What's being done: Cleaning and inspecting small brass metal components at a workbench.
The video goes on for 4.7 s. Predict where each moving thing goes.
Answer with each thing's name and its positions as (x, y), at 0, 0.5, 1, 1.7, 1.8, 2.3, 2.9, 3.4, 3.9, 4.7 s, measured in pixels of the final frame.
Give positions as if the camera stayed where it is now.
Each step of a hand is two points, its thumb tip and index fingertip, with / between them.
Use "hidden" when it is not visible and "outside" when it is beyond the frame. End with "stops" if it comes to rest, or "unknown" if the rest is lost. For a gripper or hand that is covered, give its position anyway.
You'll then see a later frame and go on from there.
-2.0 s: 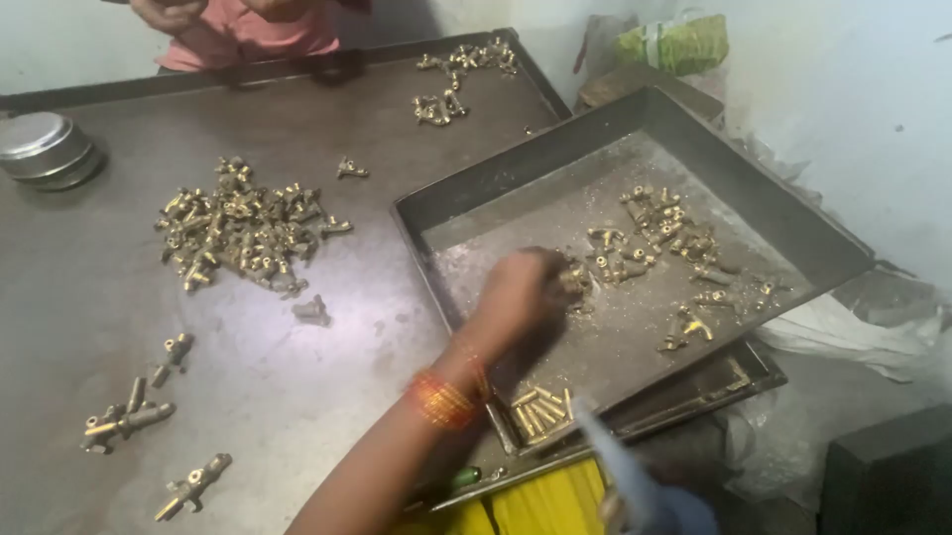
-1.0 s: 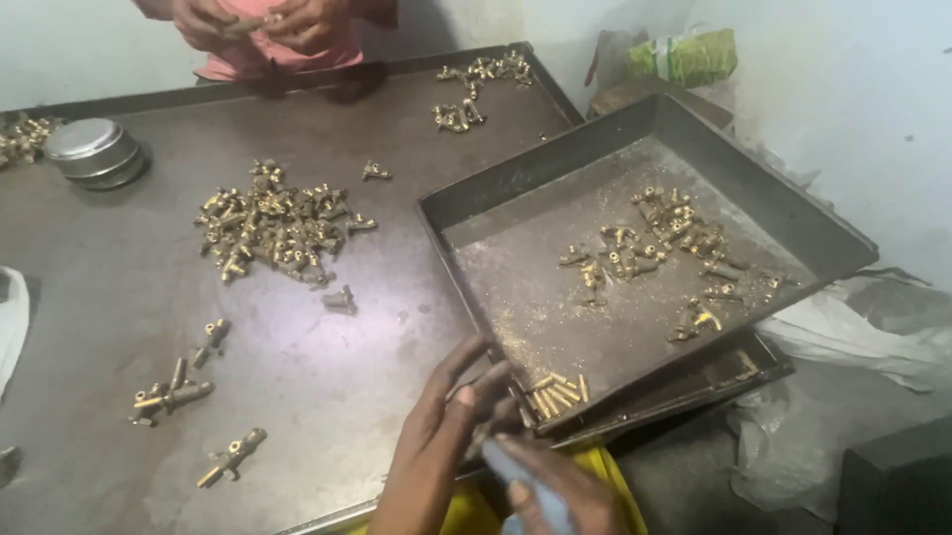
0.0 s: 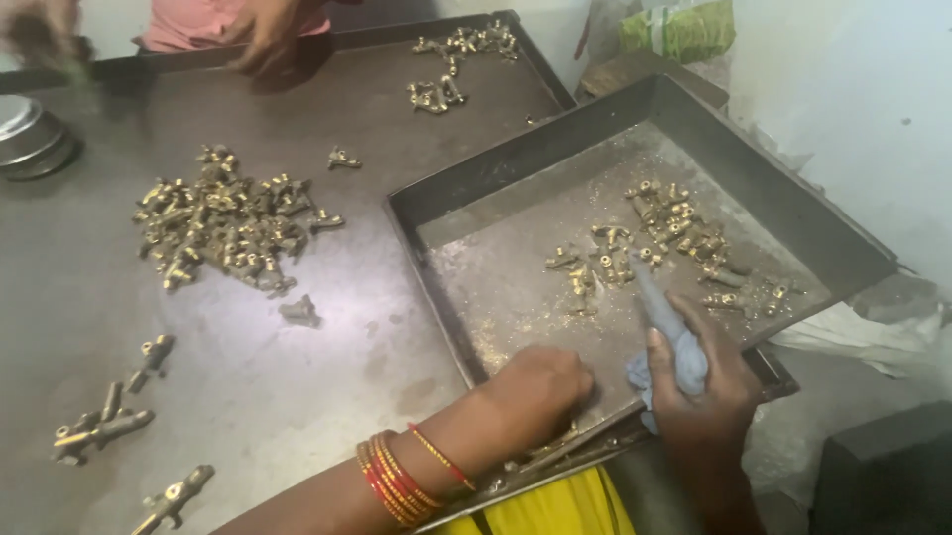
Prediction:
pointed tool wrapped in blue cloth: (666, 339) (680, 339) (612, 378) (624, 384) (674, 349) (535, 480) (484, 526) (512, 469) (510, 472) (542, 466)
brass valve fitting: hidden (530, 361) (538, 490) outside (442, 508) (457, 492) (429, 482) (466, 491) (469, 491) (238, 328)
small brass pin: hidden hidden (581, 430) (558, 461) (507, 440) (485, 438) (447, 486) hidden hidden hidden
left hand: (572, 405)/(572, 402) (557, 363)/(574, 347) (559, 460)/(562, 452) (528, 478)/(524, 485) (502, 460)/(492, 456) (492, 458)/(501, 448) (398, 429)/(399, 389) (447, 466)/(459, 415) (449, 477)/(472, 425) (386, 438)/(405, 390)
right hand: (656, 334)/(678, 300) (668, 334)/(682, 305) (614, 356)/(600, 354) (612, 349)/(607, 340) (637, 355)/(633, 348) (518, 485)/(512, 430) outside/(476, 491) (473, 492)/(475, 442) (473, 490)/(476, 451) (502, 483)/(507, 439)

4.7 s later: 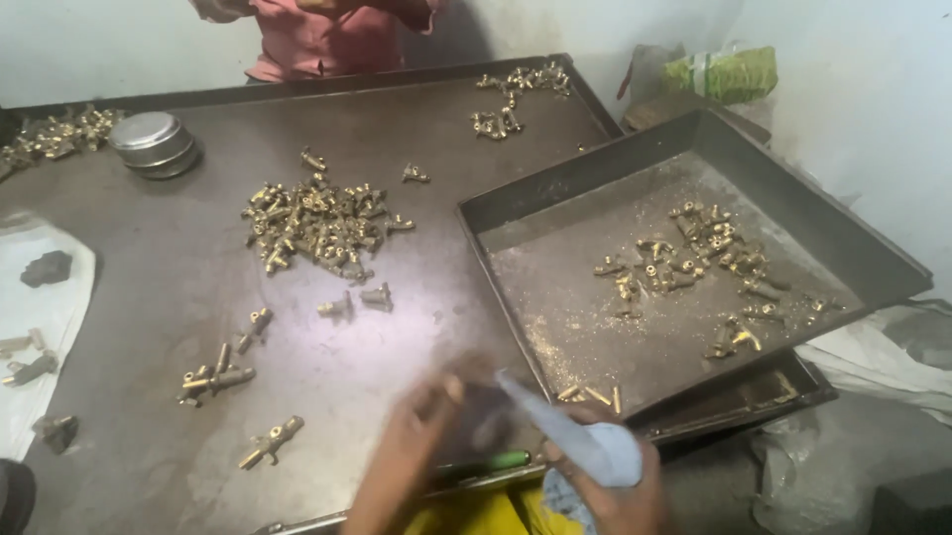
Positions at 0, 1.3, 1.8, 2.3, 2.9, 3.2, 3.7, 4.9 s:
pointed tool wrapped in blue cloth: (583, 440) (717, 315) (624, 432) (535, 497) (541, 496) (691, 355) (671, 339) (664, 348)
brass valve fitting: (626, 296) (631, 292) (510, 353) (477, 413) (445, 426) hidden hidden (573, 483)
left hand: (455, 391)/(469, 357) (625, 292)/(617, 281) (509, 360)/(495, 326) (500, 373)/(528, 363) (453, 406)/(467, 363) (471, 450)/(505, 391) (589, 389)/(587, 382) (587, 459)/(587, 455)
right hand: (547, 451)/(552, 415) (704, 313)/(723, 296) (608, 441)/(601, 402) (546, 477)/(525, 461) (534, 513)/(515, 472) (666, 371)/(679, 322) (656, 339)/(676, 305) (643, 333)/(644, 332)

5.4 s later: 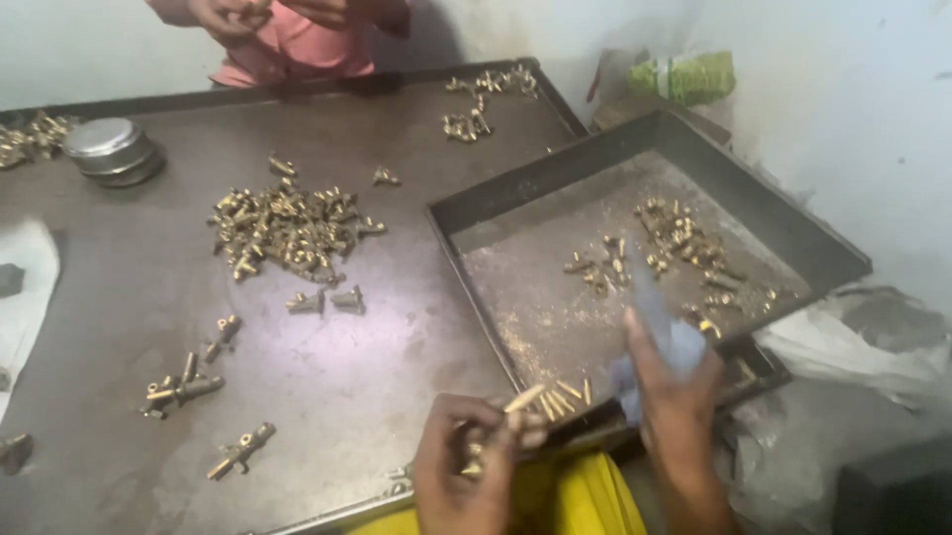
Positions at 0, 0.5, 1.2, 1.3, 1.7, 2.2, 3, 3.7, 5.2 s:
pointed tool wrapped in blue cloth: (662, 330) (586, 395) (504, 484) (497, 485) (564, 428) (708, 316) (662, 356) (551, 501) (654, 304)
brass valve fitting: (474, 455) (472, 447) (470, 439) (460, 431) (428, 407) (323, 330) stops
brass valve fitting: (579, 265) (579, 265) (579, 265) (579, 265) (579, 265) (579, 265) (546, 275) (486, 442) hidden
left hand: (516, 422)/(504, 420) (478, 420)/(495, 395) (430, 398)/(438, 367) (449, 406)/(458, 373) (441, 410)/(423, 377) (571, 287)/(566, 257) (535, 281)/(538, 257) (463, 365)/(492, 342) (539, 378)/(562, 354)
right hand: (619, 340)/(626, 341) (549, 405)/(551, 389) (499, 478)/(494, 448) (502, 491)/(491, 457) (527, 437)/(539, 394) (682, 307)/(699, 296) (646, 350)/(636, 356) (533, 468)/(498, 455) (638, 308)/(650, 268)

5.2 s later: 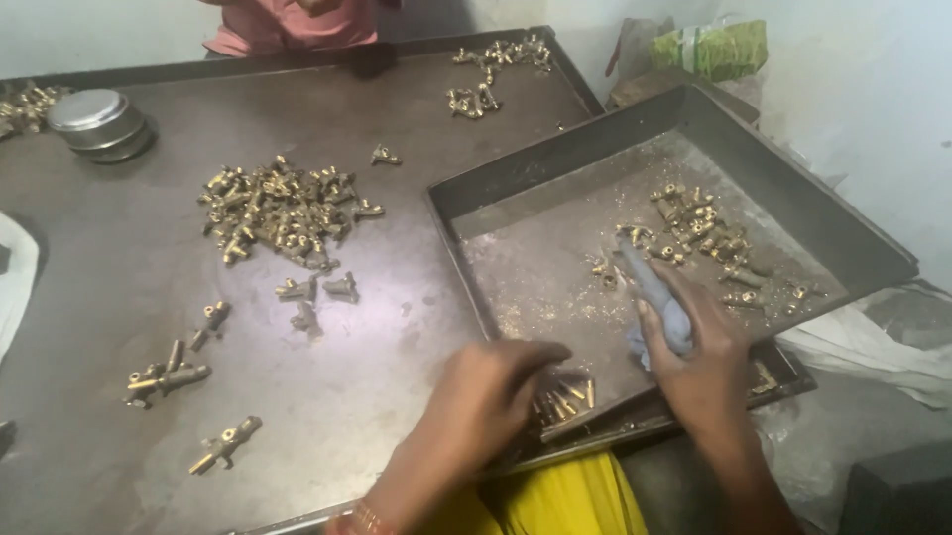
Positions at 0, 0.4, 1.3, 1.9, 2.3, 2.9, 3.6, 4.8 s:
pointed tool wrapped in blue cloth: (659, 305) (648, 304) (663, 338) (614, 396) (540, 423) (498, 460) (570, 415) (702, 303)
brass valve fitting: hidden hidden (510, 435) (451, 452) (440, 450) (423, 448) (341, 384) hidden
small brass pin: hidden hidden (570, 384) (502, 393) hidden hidden hidden hidden
left hand: (532, 382)/(558, 356) (590, 388)/(594, 385) (559, 405)/(550, 376) (486, 404)/(474, 381) (480, 414)/(498, 426) (376, 390)/(409, 351) (374, 387)/(352, 351) (596, 270)/(598, 273)
right hand: (642, 309)/(657, 266) (636, 305)/(653, 268) (667, 306)/(663, 288) (573, 390)/(574, 376) (515, 431)/(515, 379) (483, 481)/(489, 433) (528, 435)/(544, 391) (682, 301)/(711, 271)

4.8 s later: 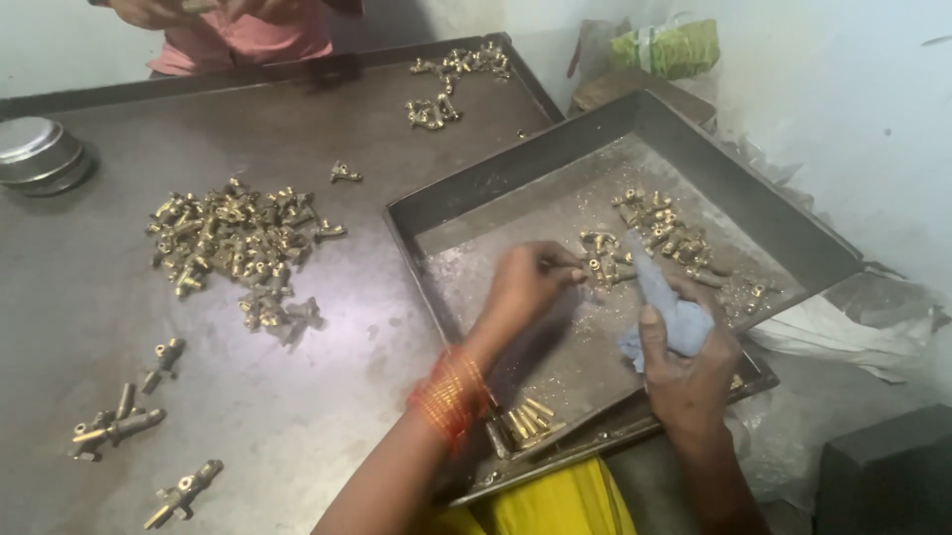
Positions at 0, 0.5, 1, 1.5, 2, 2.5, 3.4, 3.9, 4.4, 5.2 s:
pointed tool wrapped in blue cloth: (666, 309) (577, 403) outside (490, 513) (627, 351) (614, 317) (651, 311) (624, 358) (610, 349) (562, 405)
brass valve fitting: (571, 273) (479, 338) (452, 396) (420, 467) hidden hidden (473, 427) (479, 534) (411, 510) (394, 475)
small brass pin: hidden hidden hidden hidden hidden hidden (543, 390) (532, 454) (471, 431) (519, 397)
left hand: (561, 277)/(564, 280) (489, 367)/(485, 352) (403, 404)/(434, 381) (413, 418)/(439, 380) (380, 501)/(418, 424) (541, 387)/(542, 390) (528, 409)/(530, 389) (525, 486)/(513, 493) (476, 455)/(459, 450) (423, 459)/(428, 431)
right hand: (647, 308)/(674, 275) (559, 410)/(556, 376) (490, 512)/(457, 480) (486, 510)/(459, 507) (600, 372)/(598, 322) (602, 316)/(616, 277) (618, 313)/(630, 277) (584, 347)/(593, 320) (578, 347)/(585, 341) (524, 427)/(527, 398)

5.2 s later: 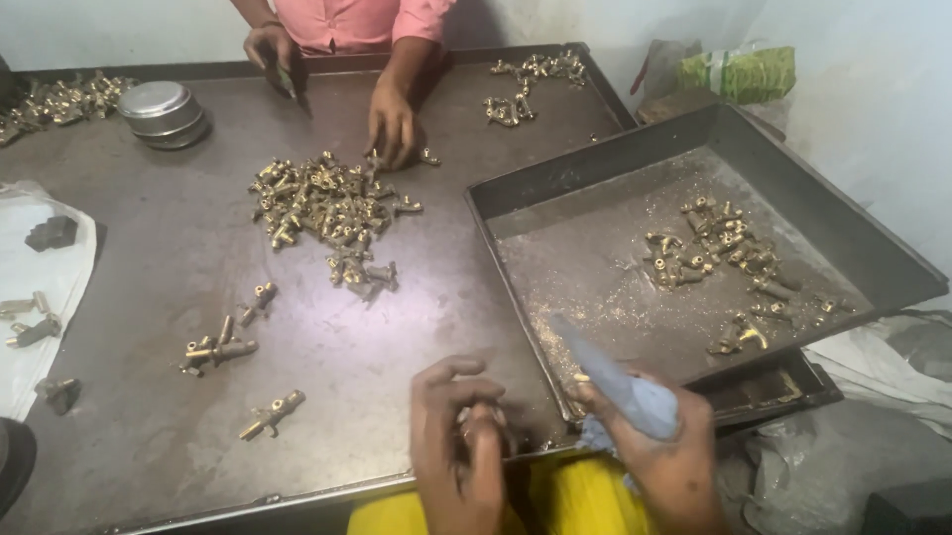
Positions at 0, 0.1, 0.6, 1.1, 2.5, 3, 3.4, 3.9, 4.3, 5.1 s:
pointed tool wrapped in blue cloth: (625, 389) (624, 390) (577, 437) (550, 434) (778, 296) (764, 294) (769, 293) (690, 389) (559, 451) (523, 480)
brass valve fitting: (473, 424) (473, 426) (473, 438) (500, 452) hidden hidden hidden hidden hidden hidden
brass valve fitting: hidden hidden hidden hidden hidden hidden hidden (553, 305) (500, 369) (462, 391)
small brass pin: (583, 377) (583, 383) (526, 436) hidden hidden hidden hidden hidden hidden hidden
left hand: (495, 418)/(502, 393) (482, 431)/(501, 400) (456, 390)/(465, 352) (475, 416)/(496, 378) (657, 285)/(664, 260) (688, 292)/(681, 284) (671, 304)/(663, 297) (544, 311)/(542, 274) (496, 331)/(523, 319) (473, 358)/(484, 340)
right hand: (586, 405)/(590, 380) (591, 397)/(599, 377) (547, 448)/(557, 420) (515, 465)/(524, 423) (756, 295)/(793, 262) (746, 294)/(782, 265) (749, 294)/(783, 264) (677, 385)/(660, 354) (547, 448)/(540, 409) (508, 478)/(498, 443)

